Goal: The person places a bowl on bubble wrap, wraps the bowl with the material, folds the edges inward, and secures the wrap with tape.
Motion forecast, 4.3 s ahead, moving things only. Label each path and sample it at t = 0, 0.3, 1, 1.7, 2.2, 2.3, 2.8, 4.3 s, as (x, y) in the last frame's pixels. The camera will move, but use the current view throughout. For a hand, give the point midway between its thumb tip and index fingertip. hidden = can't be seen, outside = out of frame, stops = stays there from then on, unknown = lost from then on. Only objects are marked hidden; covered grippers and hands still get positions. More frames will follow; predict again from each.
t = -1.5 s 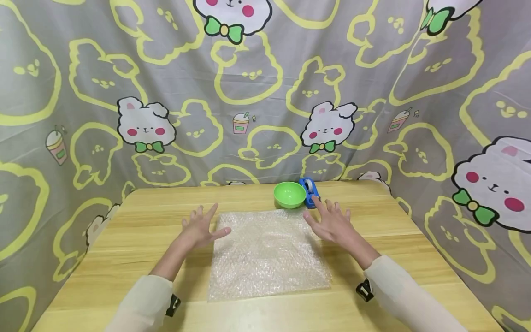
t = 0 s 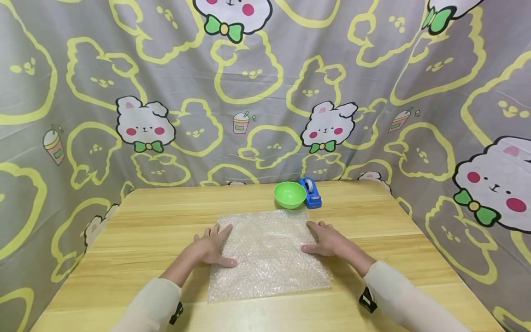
green plastic bowl: (290, 195) (290, 195) (290, 195) (290, 195) (289, 195) (289, 195) (289, 195) (270, 215)
right hand: (306, 237) (306, 237) (313, 216) (304, 199) (302, 202) (302, 201) (304, 204) (286, 216)

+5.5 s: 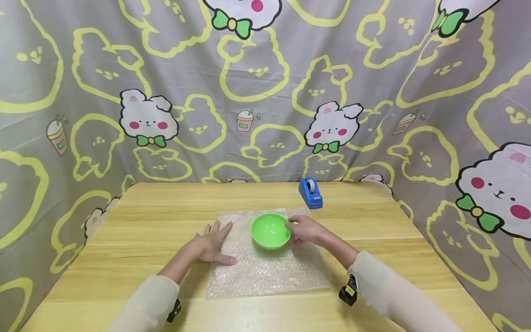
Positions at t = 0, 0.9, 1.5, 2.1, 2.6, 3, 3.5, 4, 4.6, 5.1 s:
right hand: (286, 225) (273, 230) stops

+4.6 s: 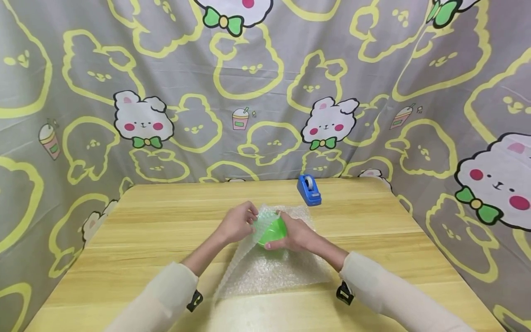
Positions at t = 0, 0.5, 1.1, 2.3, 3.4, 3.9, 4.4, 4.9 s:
right hand: (272, 230) (271, 230) (272, 230) (272, 229) (300, 204) (296, 210) (294, 209) (283, 211)

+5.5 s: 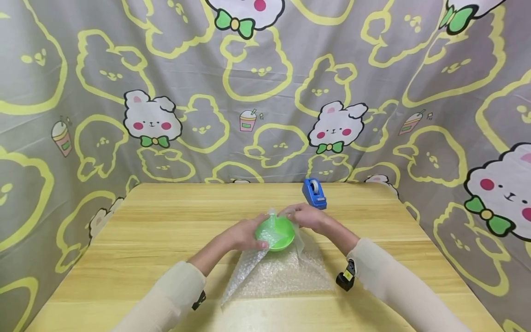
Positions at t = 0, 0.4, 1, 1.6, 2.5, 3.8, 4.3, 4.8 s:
right hand: (283, 218) (282, 220) (282, 220) (289, 222) (281, 219) (284, 216) (287, 220) (299, 223)

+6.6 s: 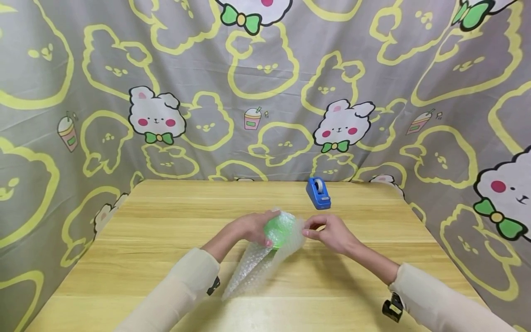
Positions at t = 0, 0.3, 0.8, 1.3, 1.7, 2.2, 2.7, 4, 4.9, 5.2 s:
right hand: (304, 234) (300, 227) (294, 224) (295, 220) (294, 221) (294, 220) (294, 220) (293, 217) (283, 226) (283, 225)

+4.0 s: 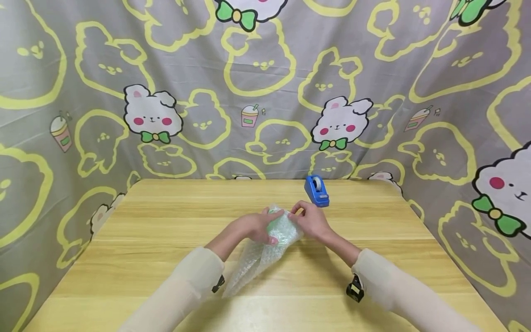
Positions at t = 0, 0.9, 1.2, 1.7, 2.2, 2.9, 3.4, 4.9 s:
left hand: (282, 228) (281, 227) (280, 226) (280, 226) (280, 225) (267, 218) (246, 232) (260, 243)
right hand: (291, 216) (281, 225) stops

